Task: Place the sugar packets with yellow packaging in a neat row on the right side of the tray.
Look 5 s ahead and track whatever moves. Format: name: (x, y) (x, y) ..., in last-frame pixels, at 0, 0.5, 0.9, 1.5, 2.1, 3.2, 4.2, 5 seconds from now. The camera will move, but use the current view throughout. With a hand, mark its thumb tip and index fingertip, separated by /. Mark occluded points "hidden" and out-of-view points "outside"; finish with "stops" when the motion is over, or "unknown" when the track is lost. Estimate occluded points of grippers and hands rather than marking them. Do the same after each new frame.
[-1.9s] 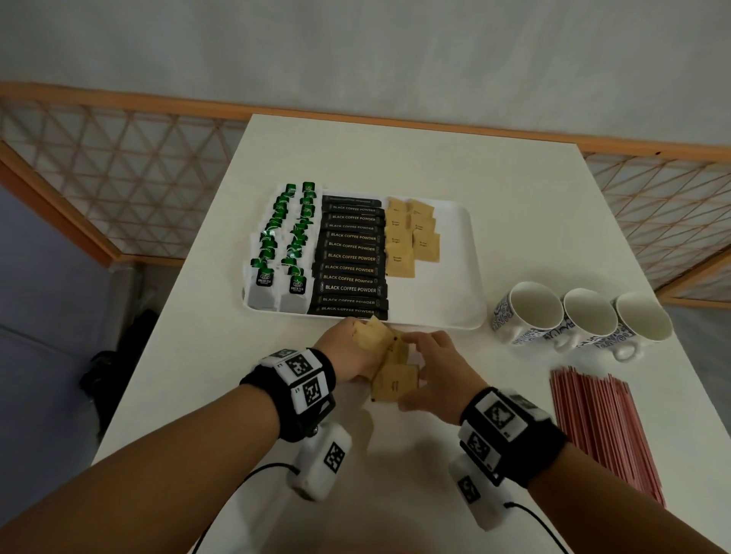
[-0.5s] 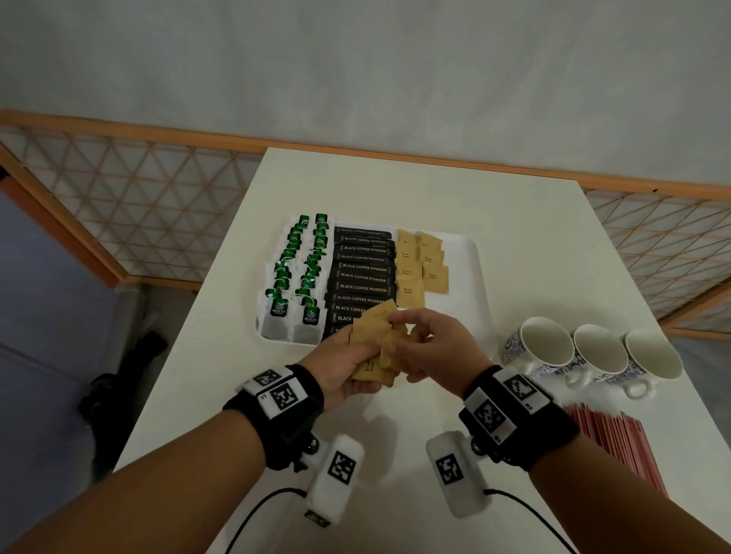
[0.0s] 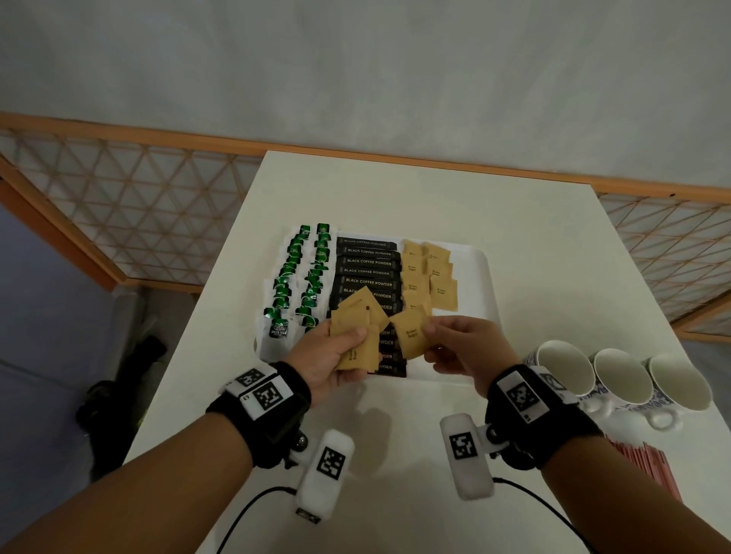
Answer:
stack of yellow sugar packets: (358, 329) (366, 323) (368, 322) (377, 334) (368, 323) (360, 319) (362, 312) (371, 321)
yellow sugar packet: (411, 331) (441, 309) (444, 309) hidden hidden (447, 304) stops
yellow sugar packet: hidden hidden hidden (414, 308) (402, 311) (420, 332) hidden (425, 324)
yellow sugar packet: hidden hidden hidden hidden hidden hidden (397, 318) (451, 336)
left hand: (367, 328)/(365, 320) (373, 319)/(370, 312) (374, 321)/(371, 314) (387, 322)/(388, 315) (389, 316)/(382, 302) (369, 330)/(367, 305) (389, 324)/(381, 304) (378, 328)/(380, 312)
right hand: (423, 324)/(421, 325) (454, 307)/(451, 305) (459, 307)/(457, 306) (422, 306)/(416, 309) (421, 319)/(407, 317) (427, 326)/(430, 310) (412, 319)/(415, 316) (460, 334)/(459, 327)

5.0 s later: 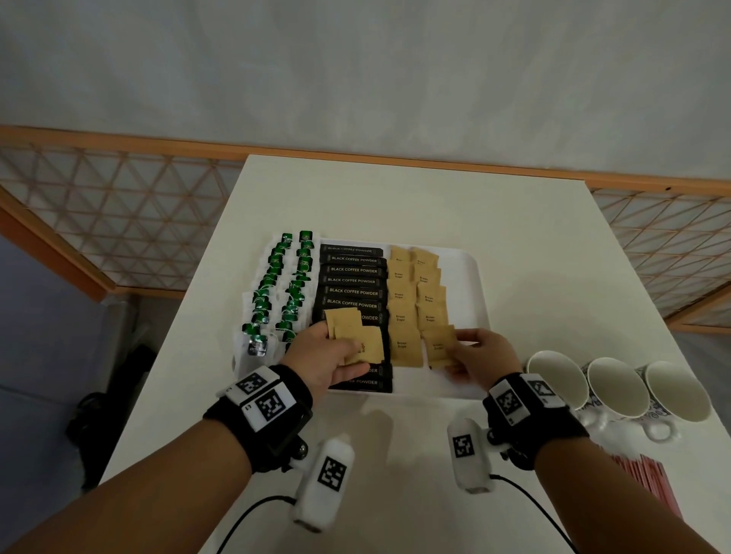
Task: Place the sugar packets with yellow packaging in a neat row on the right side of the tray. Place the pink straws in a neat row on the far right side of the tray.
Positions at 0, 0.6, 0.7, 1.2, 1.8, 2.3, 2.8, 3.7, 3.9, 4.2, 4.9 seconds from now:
yellow sugar packet: hidden hidden hidden (387, 344) (408, 371) stops
yellow sugar packet: hidden hidden hidden (347, 320) (361, 337) (394, 370) (441, 373) (436, 374) stops
bundle of pink straws: (654, 482) (654, 482) (654, 482) (654, 482) (654, 482) (654, 482) (654, 482) (654, 482) (654, 482) (654, 482) (702, 546)
bundle of pink straws: (626, 469) (626, 469) (626, 469) (626, 469) (626, 469) (626, 469) (626, 469) (626, 469) (626, 469) (626, 469) (628, 521)
left hand: (361, 343)/(362, 326) (360, 342)/(364, 323) (360, 344)/(362, 323) (370, 334)/(368, 319) (354, 325)/(359, 322) (385, 351)/(387, 329) (395, 344)/(405, 338) (413, 360)/(419, 344) (407, 363)/(416, 355) (438, 403)/(444, 395) (529, 504)/(536, 494)
right hand: (448, 344)/(448, 337) (445, 337)/(450, 332) (446, 335)/(453, 330) (392, 340)/(391, 347) (419, 374)/(426, 364) (398, 337)/(391, 312) (459, 370)/(450, 356) (452, 365)/(449, 338) (445, 380)/(437, 365) (467, 459)/(460, 448) (568, 529)/(655, 487)

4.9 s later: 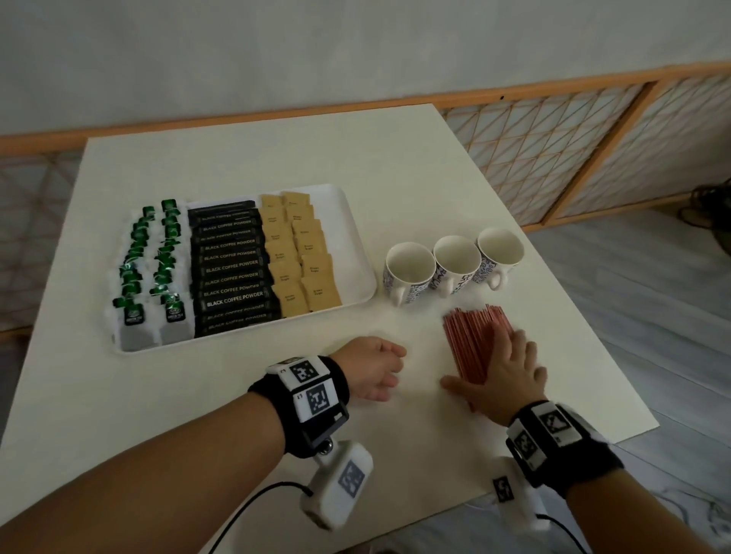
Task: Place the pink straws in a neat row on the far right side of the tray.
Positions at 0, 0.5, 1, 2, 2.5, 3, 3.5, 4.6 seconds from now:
bundle of pink straws: (495, 334) (378, 357) (261, 405) (271, 381) (266, 364) (234, 347) (243, 331) (237, 308)
bundle of pink straws: (466, 345) (364, 376) (274, 415) (295, 416) stops
left hand: (400, 363)/(406, 354) (341, 361)/(344, 345) (270, 429)/(276, 350) (258, 393)/(265, 372) (263, 371)/(263, 359) (206, 282)/(240, 315) (251, 358)/(237, 348) (224, 269)/(223, 283)
right hand: (441, 375)/(499, 323) (367, 405)/(381, 341) (281, 431)/(256, 373) (298, 393)/(293, 367) (278, 376)/(276, 354) (258, 347)/(259, 342) (255, 331)/(257, 325) (240, 324)/(248, 314)

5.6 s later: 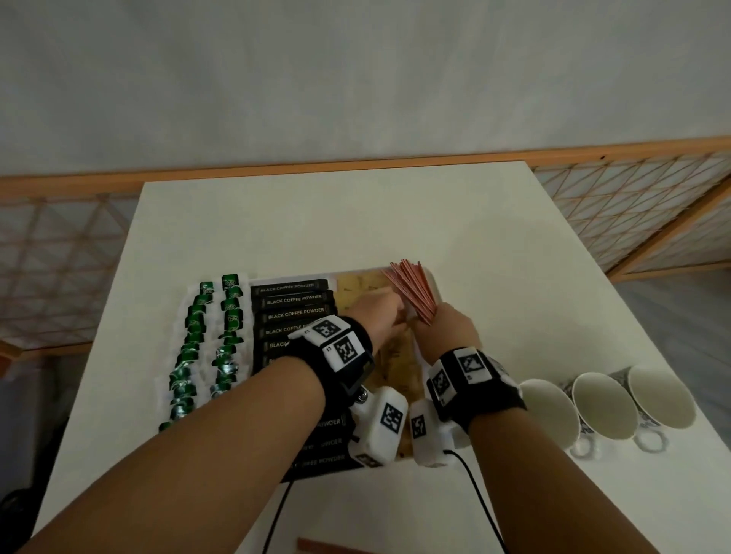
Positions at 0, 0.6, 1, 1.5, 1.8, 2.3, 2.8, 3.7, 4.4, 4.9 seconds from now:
bundle of pink straws: (329, 547) (329, 547) (329, 547) (329, 547) outside (370, 525) (359, 508) (347, 493) hidden hidden
left hand: (404, 307)/(411, 303) (414, 317)/(429, 311) (409, 320)/(408, 282) (369, 422)/(379, 394) outside/(345, 542) outside outside/(327, 531) outside (373, 489)/(351, 482) (327, 539)/(323, 529)
right hand: (413, 310)/(427, 327) (420, 334)/(434, 336) (436, 340)/(436, 341) (387, 423)/(374, 403) outside/(361, 545) outside/(369, 552) outside outside/(332, 553) outside/(268, 540) (268, 533)/(291, 499)

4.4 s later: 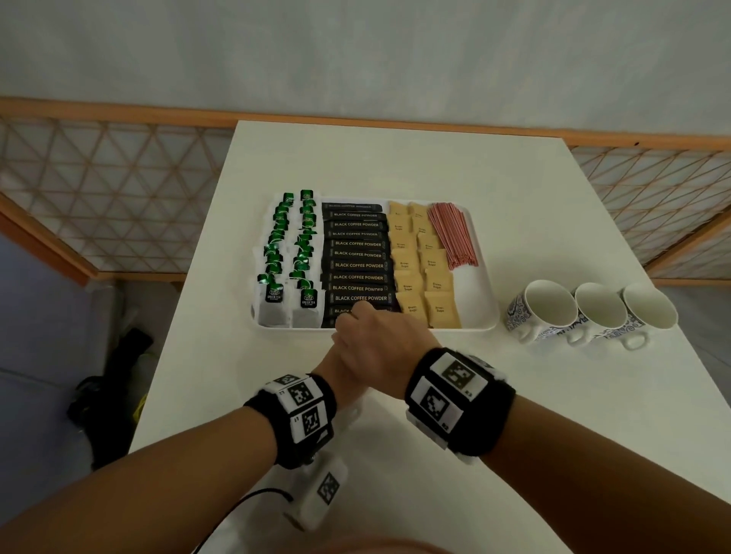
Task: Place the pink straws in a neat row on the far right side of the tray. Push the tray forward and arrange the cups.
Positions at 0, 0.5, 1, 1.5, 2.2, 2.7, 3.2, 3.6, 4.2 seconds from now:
bundle of pink straws: hidden hidden (381, 359) (391, 351) (463, 279) (464, 286) (468, 283) (464, 289) (464, 289)
left hand: (413, 328)/(400, 317) (379, 351)/(375, 349) (379, 343)/(404, 283) (384, 332)/(386, 325) (448, 294)/(458, 259) (457, 311)/(460, 259) (466, 302)/(462, 259) (309, 299)/(317, 283) (254, 336)/(252, 324)
right hand: (333, 331)/(342, 336) (352, 309)/(362, 306) (367, 363)/(375, 343) (380, 360)/(398, 357) (455, 284)/(476, 292) (464, 301)/(478, 302) (473, 307)/(481, 300) (480, 359)/(470, 354) (481, 346)/(490, 322)

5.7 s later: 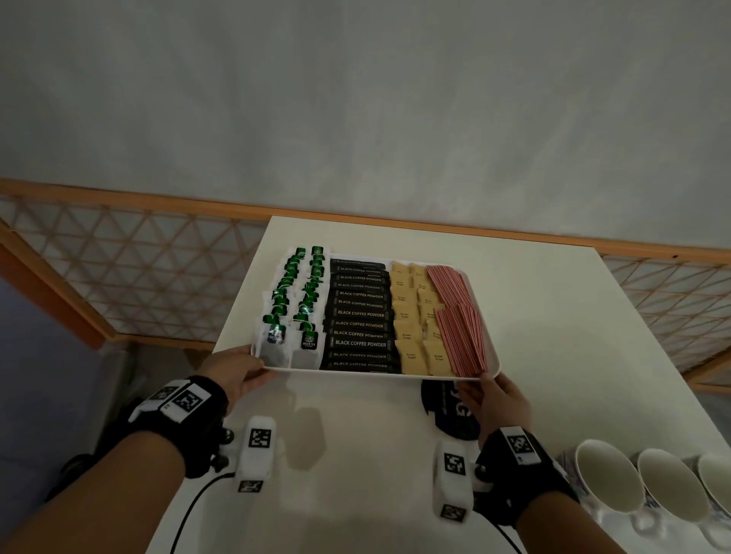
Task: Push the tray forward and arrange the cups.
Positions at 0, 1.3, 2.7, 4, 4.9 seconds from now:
white tray of packets: (375, 315) (371, 275) stops
blue-patterned white cup: (602, 479) (602, 479) (604, 482) (440, 269) (463, 257)
blue-patterned white cup: (669, 488) (669, 488) (677, 497) (491, 245) (497, 233)
left hand: (262, 366)/(271, 356) (285, 356)/(273, 341) (613, 514)/(629, 543) (452, 284)/(462, 287) (477, 272)/(487, 271)
right hand: (483, 374)/(478, 367) (458, 362)/(462, 346) (649, 519)/(641, 530) (500, 256)/(496, 262) (495, 262)/(494, 266)

